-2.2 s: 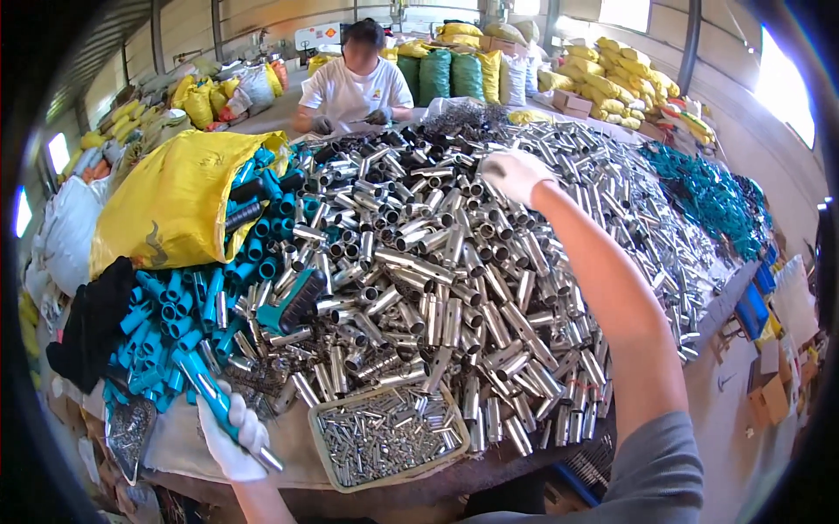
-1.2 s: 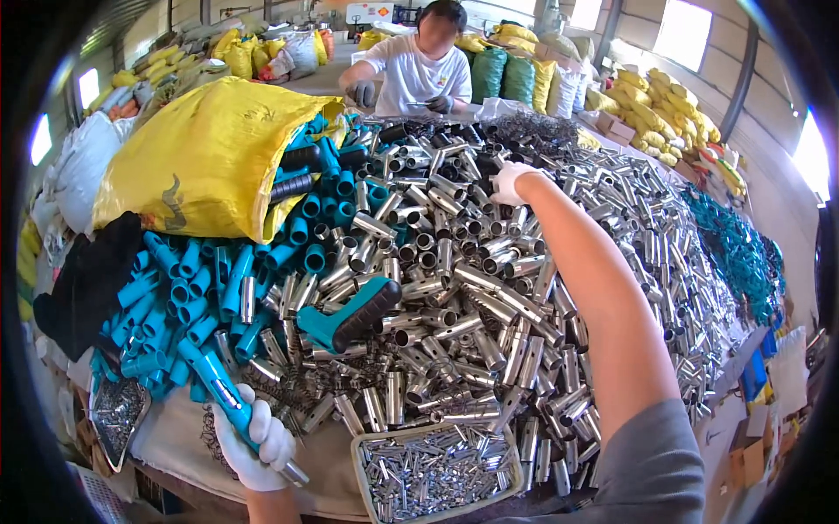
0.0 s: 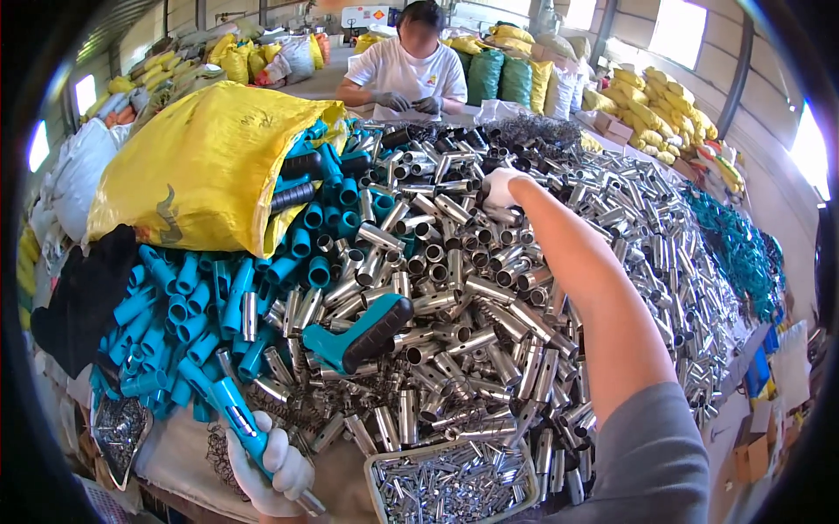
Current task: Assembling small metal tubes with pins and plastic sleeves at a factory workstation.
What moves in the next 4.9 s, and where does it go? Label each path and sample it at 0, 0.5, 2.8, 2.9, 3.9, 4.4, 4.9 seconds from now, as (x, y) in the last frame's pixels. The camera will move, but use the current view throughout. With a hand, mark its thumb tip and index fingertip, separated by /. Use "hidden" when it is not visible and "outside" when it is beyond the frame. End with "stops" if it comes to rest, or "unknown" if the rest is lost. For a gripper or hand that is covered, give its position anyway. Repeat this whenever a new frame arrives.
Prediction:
teal tube with metal end: (249, 435) (273, 435) outside outside outside outside outside
black plastic sleeve: (482, 194) (503, 195) outside outside outside outside outside
teal and black pistol-grip handle: (361, 335) (361, 335) (361, 335) (361, 335) outside outside outside
left hand: (224, 430)/(261, 417) (245, 432)/(286, 425) outside outside outside outside outside
right hand: (486, 206)/(488, 198) (502, 205)/(492, 166) outside outside outside outside outside

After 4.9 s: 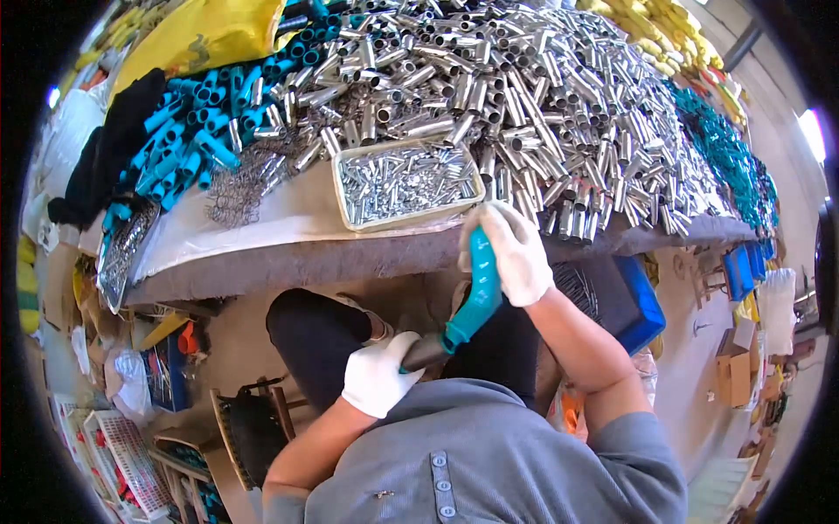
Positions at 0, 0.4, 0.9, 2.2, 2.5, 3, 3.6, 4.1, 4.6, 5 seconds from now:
teal tube with metal end: (402, 368) (392, 382) (410, 400) (356, 342) (331, 325) (292, 298) (247, 262) (293, 305) (334, 311) (385, 307)
black plastic sleeve: (425, 351) (412, 367) (433, 393) (371, 322) (381, 327) (410, 339) (282, 286) (317, 340) (332, 347) (355, 329)
teal and black pistol-grip handle: (481, 288) (477, 332) (459, 316) (413, 274) (437, 292) (470, 329) (339, 320) (323, 368) (313, 369) (314, 314)
metal piston with spring: hidden hidden hidden hidden hidden hidden hidden hidden (332, 155) (430, 265)
left hand: (422, 368)/(416, 339) (424, 386)/(412, 359) (435, 420)/(437, 404) (381, 337)/(370, 314) (389, 340)/(381, 318) (402, 352)/(402, 327) (237, 265)/(248, 242) (276, 301)/(299, 287) (325, 304)/(346, 277) (412, 310)/(408, 279)
right hand: (484, 213)/(470, 234) (486, 365)/(465, 326) (483, 349)/(465, 345) (468, 308)/(424, 291) (479, 281)/(437, 254) (450, 293)/(426, 244) (336, 252)/(320, 235) (331, 154)/(332, 153) (339, 162)/(324, 148) (453, 271)/(417, 255)

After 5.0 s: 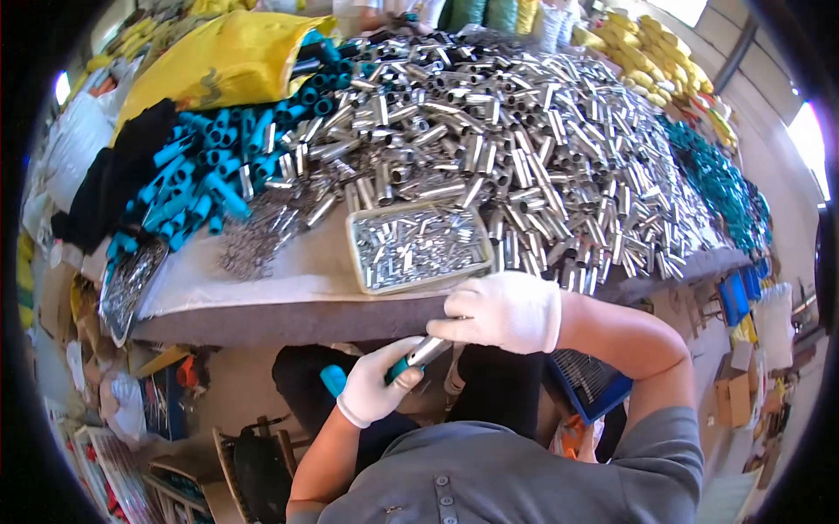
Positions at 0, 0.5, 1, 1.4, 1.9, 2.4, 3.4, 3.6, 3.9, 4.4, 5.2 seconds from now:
teal tube with metal end: (399, 369) (394, 343) (382, 331) (385, 333) (387, 336) (385, 337) (426, 406) (430, 403) (433, 402) (424, 392) (440, 386)
black plastic sleeve: (371, 391) (397, 370) (396, 357) (398, 356) (398, 356) (394, 361) hidden hidden hidden hidden hidden
teal and black pistol-grip handle: (336, 381) (400, 389) (408, 376) (412, 374) (409, 370) (403, 381) (354, 422) (354, 417) (355, 421) (350, 414) (346, 413)
metal piston with spring: (443, 335) (388, 294) (356, 271) (350, 278) (352, 286) (358, 280) hidden hidden hidden hidden hidden
metal nozzle with black ribbed grip: hidden hidden hidden hidden hidden (597, 108) (479, 380) (485, 376) (477, 377) (474, 371) (479, 359)
left hand: (425, 374)/(419, 343) (391, 335)/(399, 315) (371, 318)/(380, 300) (374, 318)/(379, 319) (374, 326)/(379, 306) (381, 319)/(391, 304) (451, 406)/(452, 387) (456, 405)/(456, 383) (457, 402)/(457, 382) (452, 395)/(448, 372) (461, 380)/(455, 373)
right hand: (465, 341)/(432, 326) (545, 198)/(545, 174) (530, 126)/(544, 104) (579, 116)/(582, 115) (576, 121)/(581, 120) (613, 120)/(607, 109) (493, 365)/(466, 313) (500, 354)/(478, 318) (494, 370)/(473, 326) (492, 374)/(471, 329) (506, 333)/(487, 314)

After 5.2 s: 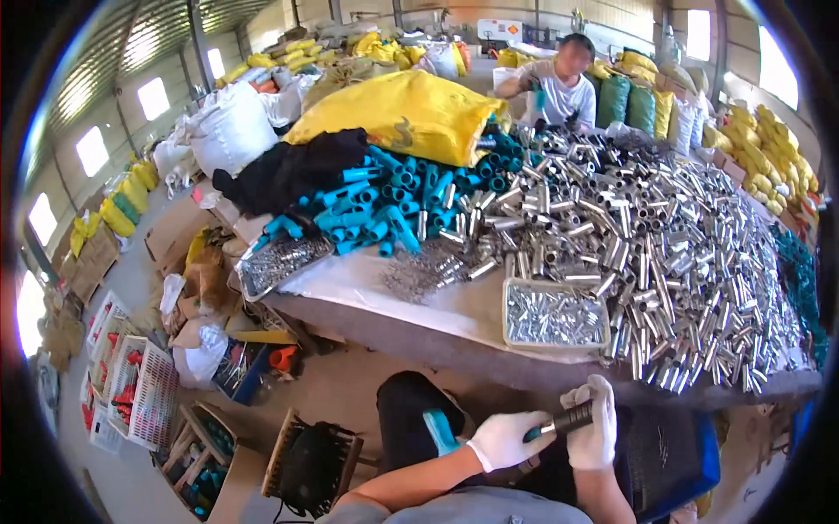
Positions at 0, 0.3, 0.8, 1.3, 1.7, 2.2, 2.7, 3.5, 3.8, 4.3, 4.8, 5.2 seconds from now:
teal tube with metal end: (531, 435) (526, 432) (516, 477) (510, 437) (511, 449) (470, 411) (505, 434) hidden hidden hidden hidden hidden
black plastic sleeve: hidden hidden (482, 486) (489, 467) (494, 452) (500, 435) (514, 444) (515, 462) hidden hidden hidden (514, 459)
teal and black pistol-grip handle: (442, 434) (430, 431) (455, 492) (420, 437) (452, 485) (545, 459) (535, 464) (526, 478) (509, 474) (508, 462) (511, 464) (527, 476)
metal nozzle with black ribbed grip: (573, 418) (576, 407) (583, 443) (558, 417) (558, 427) (429, 383) hidden hidden hidden hidden hidden hidden
left hand: (551, 433)/(547, 428) (548, 437)/(545, 426) (543, 461)/(538, 471) (533, 441)/(530, 434) (536, 443)/(534, 437) (414, 355)/(425, 358) (485, 416)/(485, 428) (512, 443)/(504, 447) (507, 432)/(499, 429) (517, 425)/(512, 418) (490, 453)/(486, 449) (516, 446)/(508, 449)
right hand: (602, 397)/(591, 380) (575, 419)/(576, 393) (579, 451)/(566, 435) (563, 430)/(569, 388) (568, 417)/(570, 396) (528, 479)/(535, 447) (521, 468)/(534, 450) (528, 474)/(538, 459) (517, 472)/(528, 461) (515, 464)/(522, 453) (517, 471)/(528, 461) (529, 474)/(538, 459)

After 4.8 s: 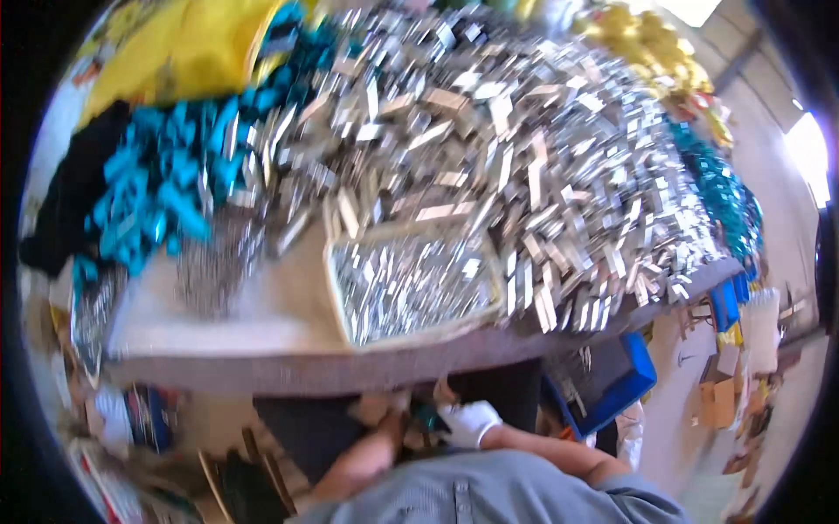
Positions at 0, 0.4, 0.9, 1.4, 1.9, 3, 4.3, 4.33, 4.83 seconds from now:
teal and black pistol-grip handle: (429, 418) (451, 423) (394, 403) (453, 419) (426, 401) hidden hidden hidden hidden
left hand: (401, 407)/(396, 401) (425, 388)/(418, 390) (401, 366)/(398, 364) (424, 390)/(423, 389) (420, 373)/(424, 376) (413, 381)/(404, 376) (402, 366)/(397, 365) (400, 365)/(396, 366) (408, 373)/(396, 371)
right hand: (438, 434)/(445, 417) (452, 435)/(455, 414) (404, 414)/(408, 395) (452, 432)/(454, 409) (427, 416)/(428, 396) (422, 412)/(422, 403) (416, 403)/(417, 397) (415, 404)/(416, 398) (420, 409)/(422, 402)

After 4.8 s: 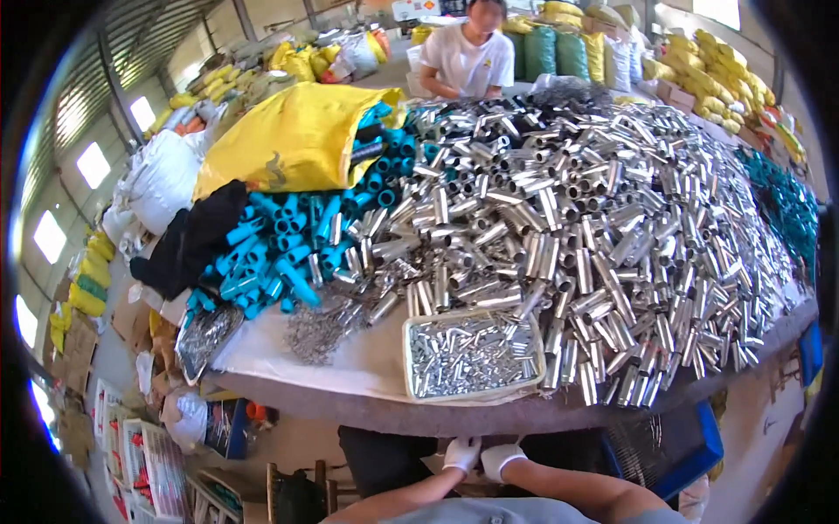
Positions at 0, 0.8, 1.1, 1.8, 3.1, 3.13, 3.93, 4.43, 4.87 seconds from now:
left hand: (481, 436)/(472, 433) (483, 438)/(478, 437) (480, 434)/(476, 438) (480, 433)/(475, 438) (483, 434)/(478, 435) (482, 433)/(478, 432) (479, 431)/(472, 428) (474, 431)/(479, 429) (531, 479)/(538, 467)
right hand: (482, 469)/(487, 463) (486, 477)/(495, 468) (483, 466)/(488, 464) (483, 464)/(489, 458) (484, 468)/(490, 461) (482, 468)/(489, 460) (478, 469)/(486, 461) (480, 468)/(489, 457) (576, 516)/(580, 510)

